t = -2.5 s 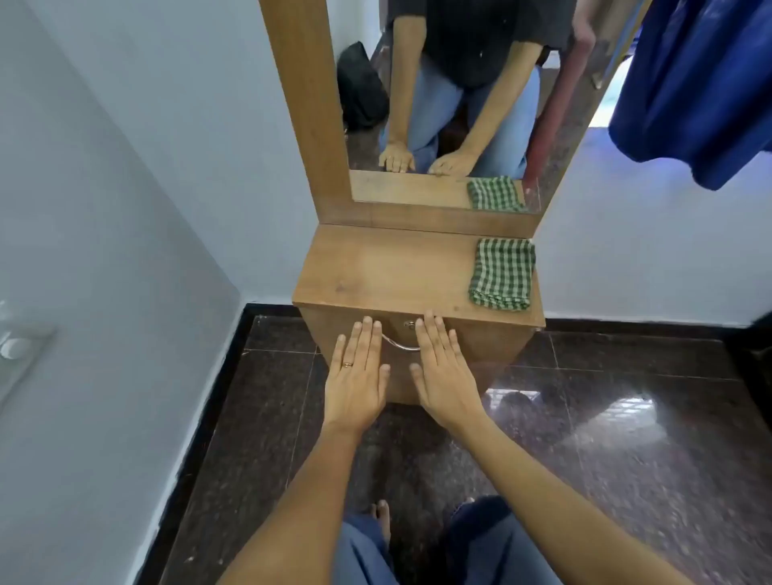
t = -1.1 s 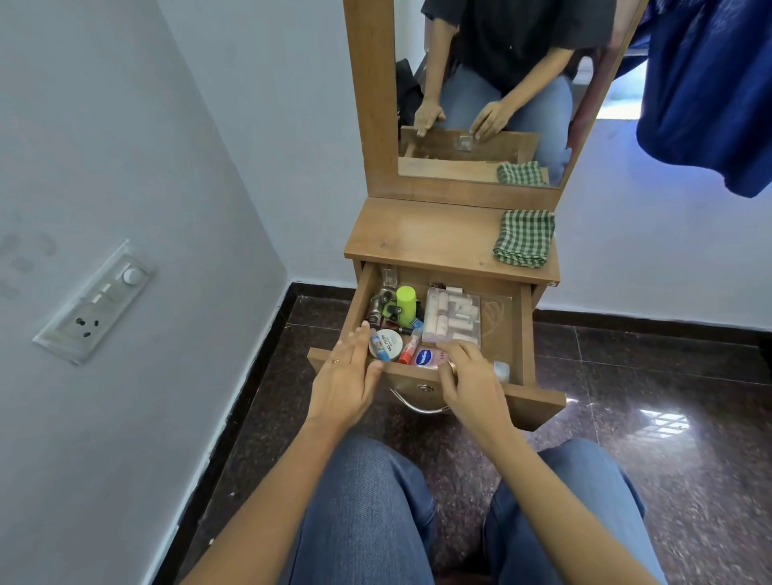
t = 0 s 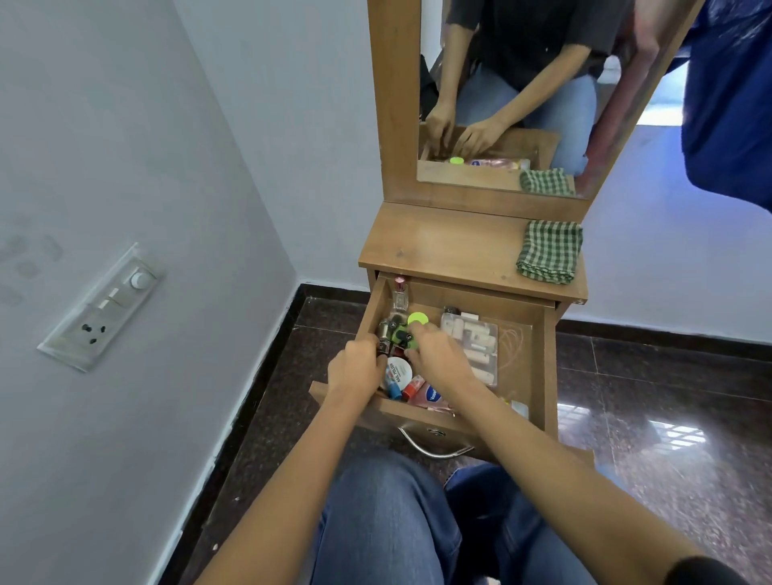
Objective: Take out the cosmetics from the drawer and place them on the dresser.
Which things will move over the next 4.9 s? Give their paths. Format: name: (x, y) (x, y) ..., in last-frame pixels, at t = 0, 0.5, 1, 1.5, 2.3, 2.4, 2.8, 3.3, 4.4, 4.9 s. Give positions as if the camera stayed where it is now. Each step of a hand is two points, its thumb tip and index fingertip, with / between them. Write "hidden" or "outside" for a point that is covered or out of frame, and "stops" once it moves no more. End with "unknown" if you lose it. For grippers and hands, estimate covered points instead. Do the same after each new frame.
green nail polish bottle: (402, 337) (402, 332) (421, 255) (426, 235) (412, 199) stops
glitter nail polish with patterned black cap: (385, 334) (392, 323) (364, 257) (397, 229) (396, 194) stops
left hand: (382, 353)/(376, 345) (384, 337)/(383, 333) (381, 258)/(373, 257) (402, 237)/(396, 226) (394, 203)/(389, 198) (393, 203)/(388, 197) (395, 205)/(389, 200) (381, 251)/(381, 248) (393, 327)/(395, 333) (391, 328)/(396, 334)
right hand: (409, 346)/(410, 328) (408, 330)/(405, 324) (419, 235)/(429, 242) (424, 245)/(424, 226) (412, 209)/(421, 203) (411, 209)/(420, 204) (411, 209)/(421, 206) (413, 259)/(411, 255) (431, 343)/(425, 315) (436, 337)/(435, 316)

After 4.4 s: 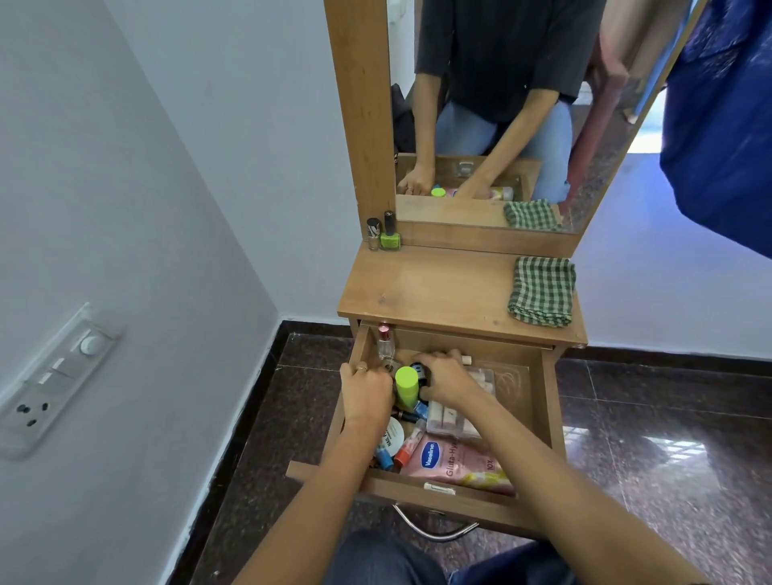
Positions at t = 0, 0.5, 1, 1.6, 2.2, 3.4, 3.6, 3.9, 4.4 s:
beige nail polish with black cap: hidden hidden hidden (389, 372) (387, 351) (387, 269) (387, 252) (393, 244) (390, 241)
pale blue nail polish with black cap: (420, 373) (428, 373) (439, 357) (434, 363) (438, 352) (422, 272) (413, 250) (409, 239) (408, 236)
left hand: (378, 380)/(380, 386) (376, 382)/(382, 387) (376, 384)/(380, 393) (385, 373)/(383, 358) (389, 352)/(391, 342) (389, 279)/(384, 267) (381, 263)/(382, 248) (396, 259)/(387, 244) (391, 252)/(380, 247)
right hand: (421, 395)/(413, 362) (426, 389)/(424, 365) (435, 368)/(437, 344) (434, 363)/(432, 354) (439, 357)/(438, 344) (420, 283)/(421, 269) (413, 264)/(418, 252) (408, 252)/(415, 245) (408, 250)/(414, 244)

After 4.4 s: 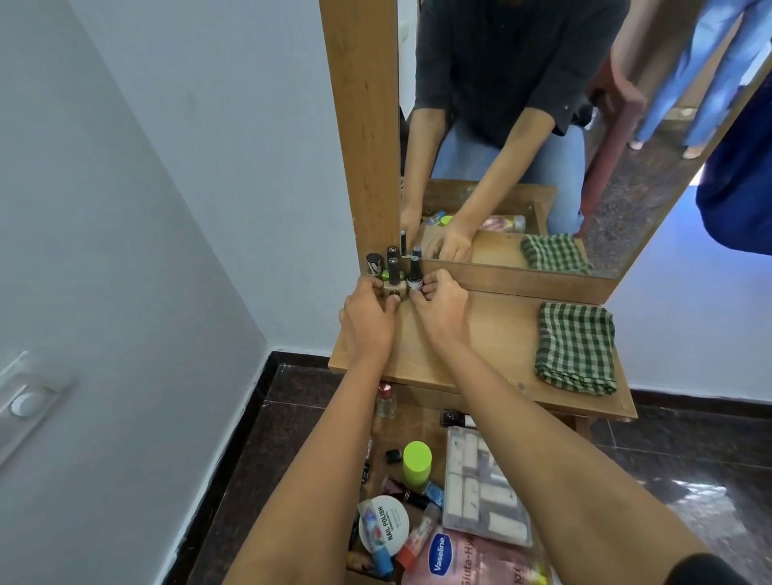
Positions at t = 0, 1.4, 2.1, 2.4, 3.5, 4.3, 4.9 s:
dark red nail polish with black cap: (404, 493) (404, 493) (411, 496) (404, 490) (372, 329) (369, 284) (374, 281)
slim peach lip gloss with black cap: (394, 456) (394, 456) (412, 429) (420, 417) (430, 346) (416, 285) (410, 281)
left hand: (395, 292)/(382, 286) (382, 460)/(384, 449) (400, 480)/(391, 462) (395, 486)/(388, 457) (375, 341)/(370, 326) (365, 297)/(361, 282) (369, 292)/(364, 274)
right hand: (415, 290)/(422, 284) (452, 468)/(438, 451) (440, 449)/(416, 443) (442, 427)/(423, 413) (421, 348)/(424, 338) (415, 303)/(415, 291) (412, 298)/(415, 288)

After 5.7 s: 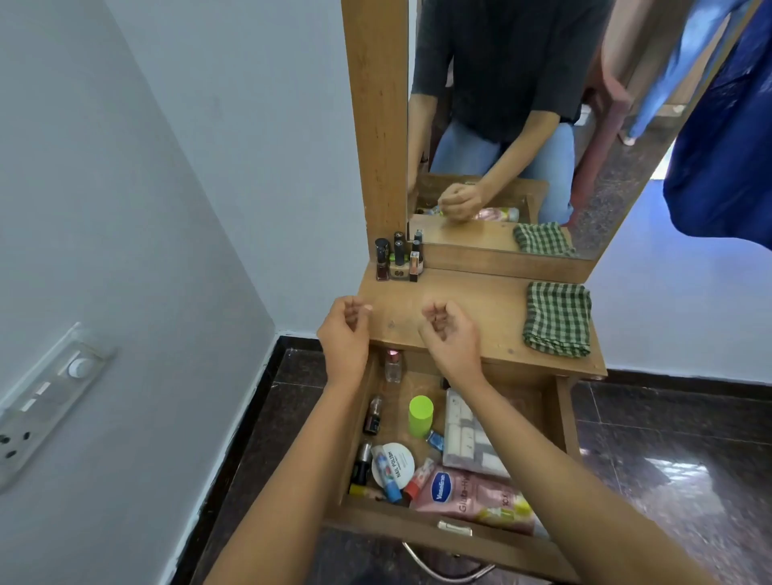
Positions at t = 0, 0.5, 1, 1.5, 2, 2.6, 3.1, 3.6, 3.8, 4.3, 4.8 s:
mauve nail polish with dark cap: (374, 415) hidden hidden hidden (376, 390) (390, 325) (394, 291) (393, 271) stops
pink lip balm tube with red cap: (419, 479) (419, 479) (419, 479) (422, 485) (448, 439) (450, 326) (440, 297) (432, 256) stops
left hand: (366, 305)/(363, 302) (372, 398)/(378, 397) (376, 410)/(382, 398) (367, 405)/(382, 390) (380, 405)/(385, 392) (397, 331)/(386, 321) (395, 297)/(391, 291) (391, 281)/(385, 275) (390, 279)/(383, 271) (394, 282)/(382, 276) (398, 374)/(394, 376)
right hand: (422, 323)/(423, 313) (440, 421)/(438, 418) (437, 443)/(440, 428) (435, 463)/(421, 459) (451, 438)/(446, 426) (452, 318)/(456, 299) (436, 310)/(442, 307) (429, 273)/(431, 266) (429, 270)/(434, 264) (433, 275)/(443, 266) (435, 373)/(440, 362)

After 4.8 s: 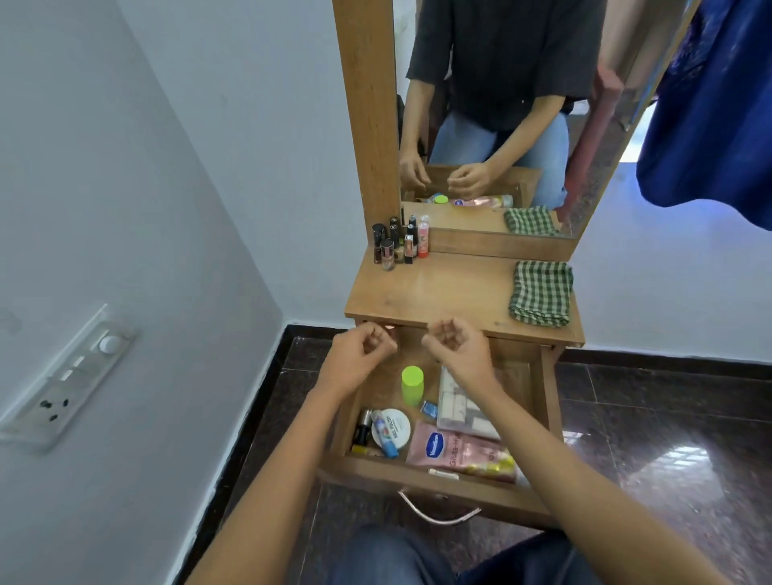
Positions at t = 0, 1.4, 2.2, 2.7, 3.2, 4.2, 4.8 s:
blue lip balm tube: (385, 437) (437, 411) (441, 324) (438, 286) (440, 268) (422, 246) (417, 246)
dark nail polish with silver cap: (363, 428) (364, 437) (390, 296) (392, 272) (394, 267) (398, 258) (399, 255)
left hand: (392, 344)/(389, 346) (362, 407)/(369, 395) (389, 293)/(400, 301) (391, 273)/(392, 278) (392, 268)/(389, 264) (401, 272)/(394, 268) (400, 269)/(392, 266)
right hand: (426, 342)/(430, 332) (440, 421)/(443, 414) (439, 318)/(440, 316) (440, 273)/(443, 264) (425, 281)/(433, 264) (423, 256)/(424, 251) (421, 260)/(423, 255)

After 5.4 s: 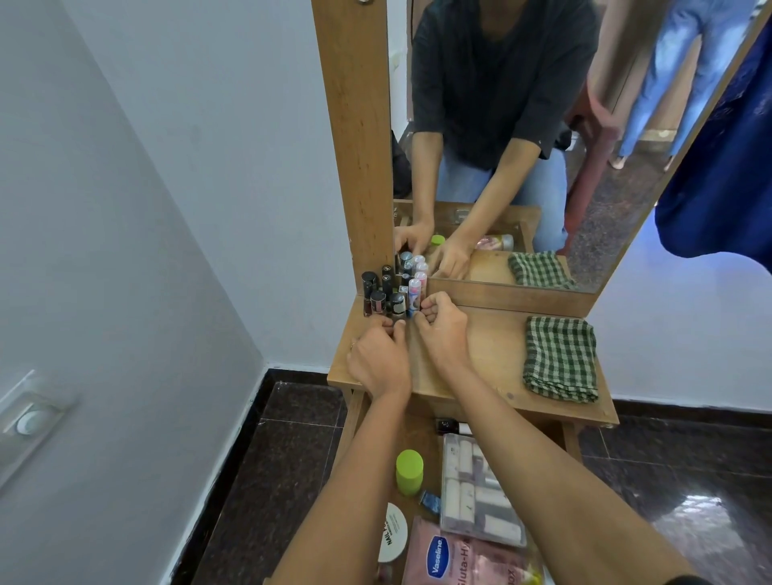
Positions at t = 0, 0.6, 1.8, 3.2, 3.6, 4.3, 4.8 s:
dark nail polish with white cap: (451, 426) (451, 426) (451, 426) (460, 425) (481, 428) (472, 440) (444, 354)
blue nail glue bottle with pointed cap: (431, 502) (431, 502) (431, 502) (434, 503) (435, 518) (416, 489) (373, 367)
left hand: (398, 316)/(391, 323) (397, 320)/(390, 320) (377, 433)/(380, 433) (417, 504)/(425, 496) (426, 515)/(416, 511) (402, 508)/(404, 527) (379, 395)/(376, 380)
right hand: (420, 313)/(422, 310) (419, 315)/(420, 312) (473, 442)/(470, 441) (439, 426)/(489, 432) (461, 450)/(493, 422) (463, 464)/(467, 447) (437, 372)/(441, 363)

